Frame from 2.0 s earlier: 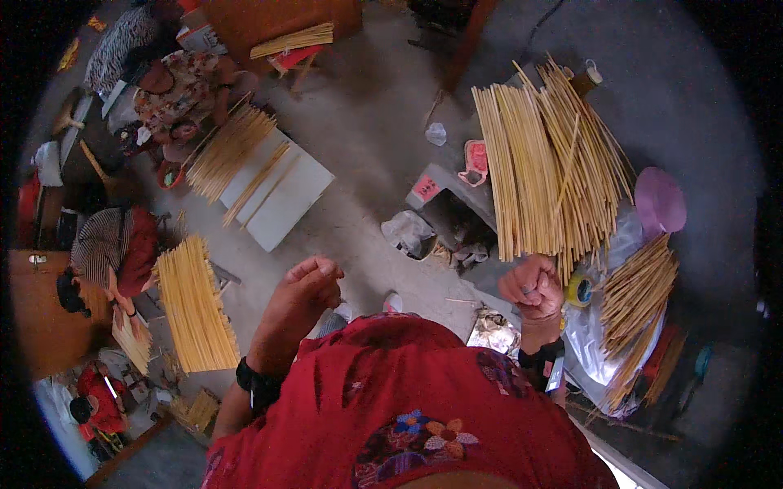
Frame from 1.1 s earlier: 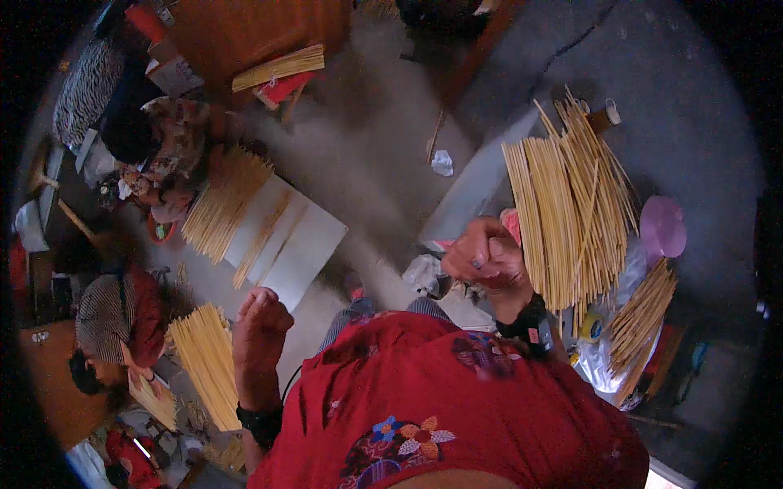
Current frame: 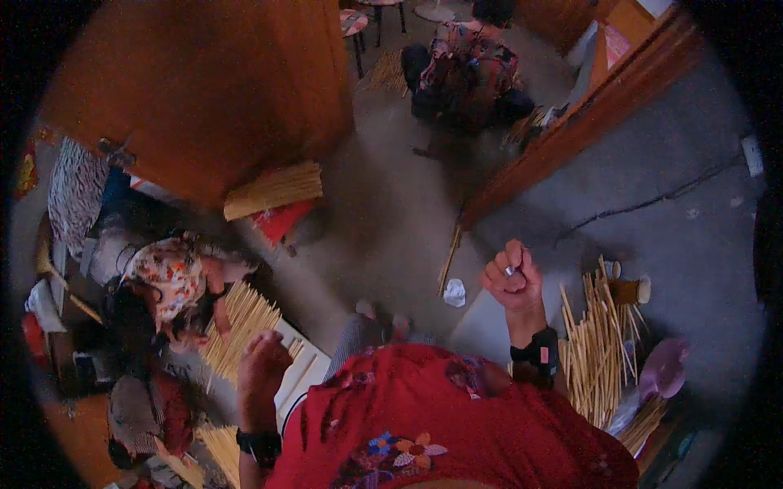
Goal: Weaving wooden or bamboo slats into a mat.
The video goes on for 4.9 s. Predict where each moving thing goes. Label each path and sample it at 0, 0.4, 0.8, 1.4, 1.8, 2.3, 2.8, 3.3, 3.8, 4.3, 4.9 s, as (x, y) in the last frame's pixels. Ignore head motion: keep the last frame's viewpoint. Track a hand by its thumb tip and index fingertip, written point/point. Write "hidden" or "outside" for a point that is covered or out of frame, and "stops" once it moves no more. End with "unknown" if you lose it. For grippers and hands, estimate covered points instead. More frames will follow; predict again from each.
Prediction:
left hand: (266, 338)/(273, 341) (236, 229)/(243, 229) (296, 119)/(299, 123) (354, 30)/(354, 33) outside outside outside outside outside outside outside
right hand: (532, 254)/(522, 267) (505, 118)/(493, 129) (497, 76)/(489, 81) (517, 63)/(510, 63) (519, 81)/(514, 81) (491, 44)/(485, 50) (453, 29)/(453, 39) (461, 35)/(455, 45) (463, 42)/(459, 52) (465, 54)/(459, 56) (473, 26)/(466, 25)

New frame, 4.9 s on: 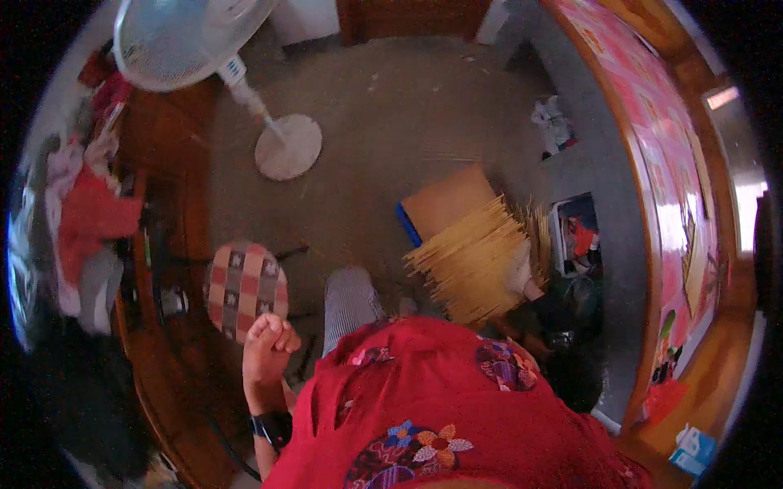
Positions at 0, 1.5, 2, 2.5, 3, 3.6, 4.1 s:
left hand: (275, 324)/(278, 331) (401, 12)/(401, 16) outside/(502, 3) (570, 13)/(570, 18) (577, 32)/(577, 27) (575, 32)/(579, 26) (635, 9)/(636, 12)
right hand: (520, 336)/(508, 340) (526, 93)/(517, 94) (596, 101)/(595, 106) (630, 120)/(634, 132) (626, 131)/(633, 140) stops

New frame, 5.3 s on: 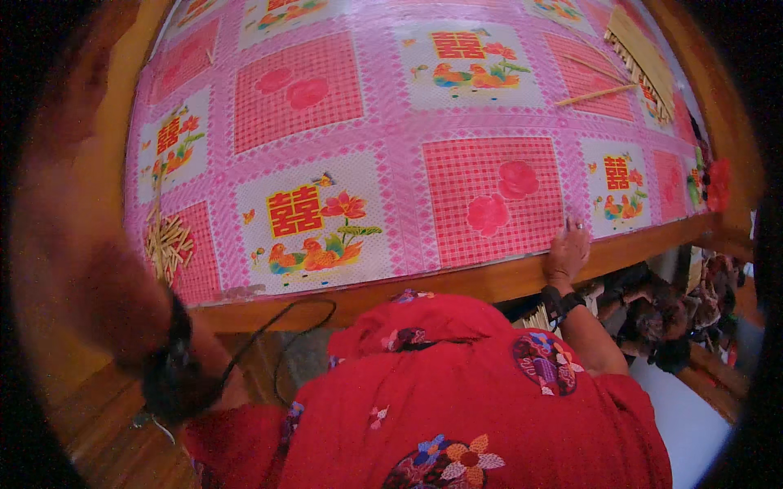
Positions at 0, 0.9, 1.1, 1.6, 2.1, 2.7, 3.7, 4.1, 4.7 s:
left hand: (154, 14)/outside (272, 117)/(272, 115) (285, 127)/(268, 124) (286, 130)/(265, 124) (304, 131)/(279, 125) (332, 156)/(311, 135) (327, 157)/(311, 136) stops

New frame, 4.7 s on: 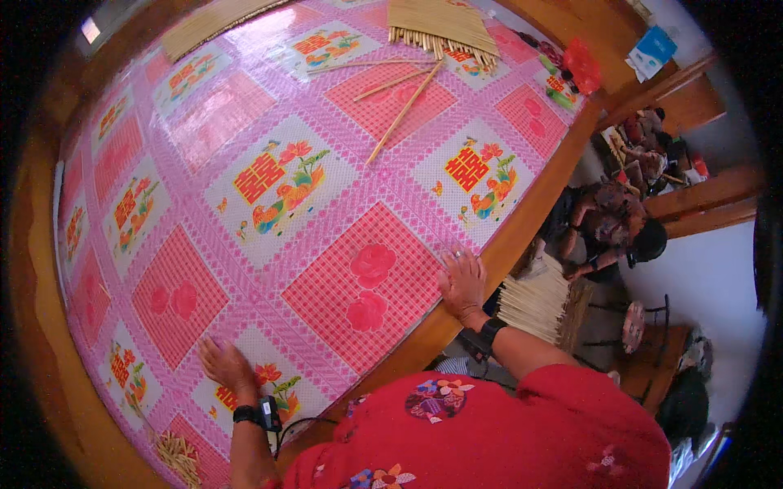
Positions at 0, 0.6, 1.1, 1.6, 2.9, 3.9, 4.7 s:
right hand: (444, 274)/(448, 254) (446, 274)/(450, 253) (442, 271)/(448, 252) (442, 270)/(447, 251) (445, 267)/(449, 248) (443, 268)/(449, 249) (479, 232)/(487, 216)

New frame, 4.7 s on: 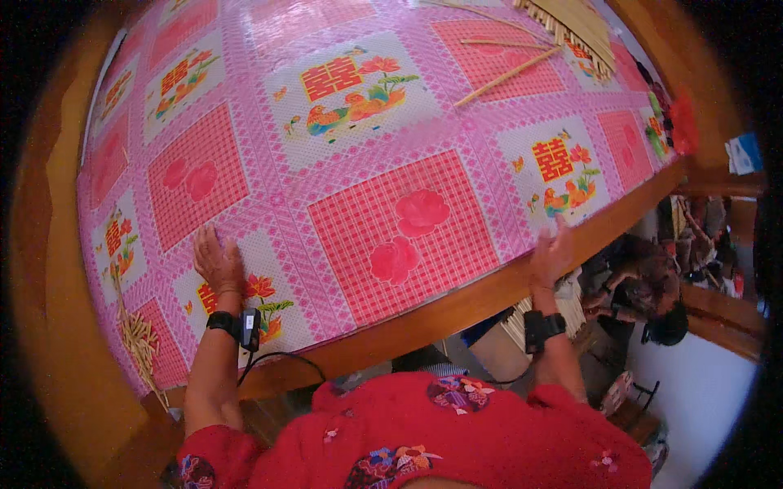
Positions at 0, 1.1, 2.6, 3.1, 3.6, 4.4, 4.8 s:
left hand: (229, 241)/(209, 226) (290, 98)/(294, 103) (319, 83)/(314, 89) (123, 85)/(127, 101) outside outside unknown
right hand: (545, 228)/(559, 216) (561, 222)/(579, 218) (553, 222)/(575, 217) (547, 220)/(564, 212) (429, 313)/(422, 305) (389, 184)/(394, 177) (434, 135)/(423, 140)

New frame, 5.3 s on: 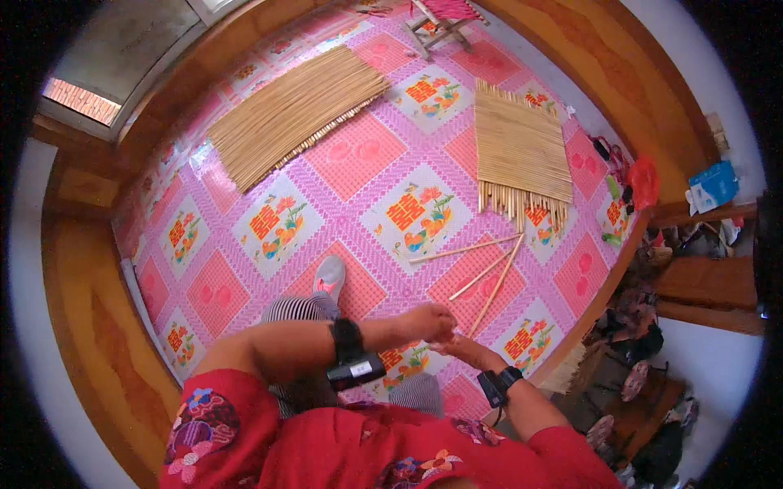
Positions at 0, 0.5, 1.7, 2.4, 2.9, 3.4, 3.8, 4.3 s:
left hand: (453, 330)/(452, 334) (479, 312)/(474, 327) (292, 199)/(302, 217) outside unknown
right hand: (434, 349)/(428, 337) (412, 361)/(410, 352) (534, 389)/(520, 383) (524, 28)/(517, 42) outside outside outside outside

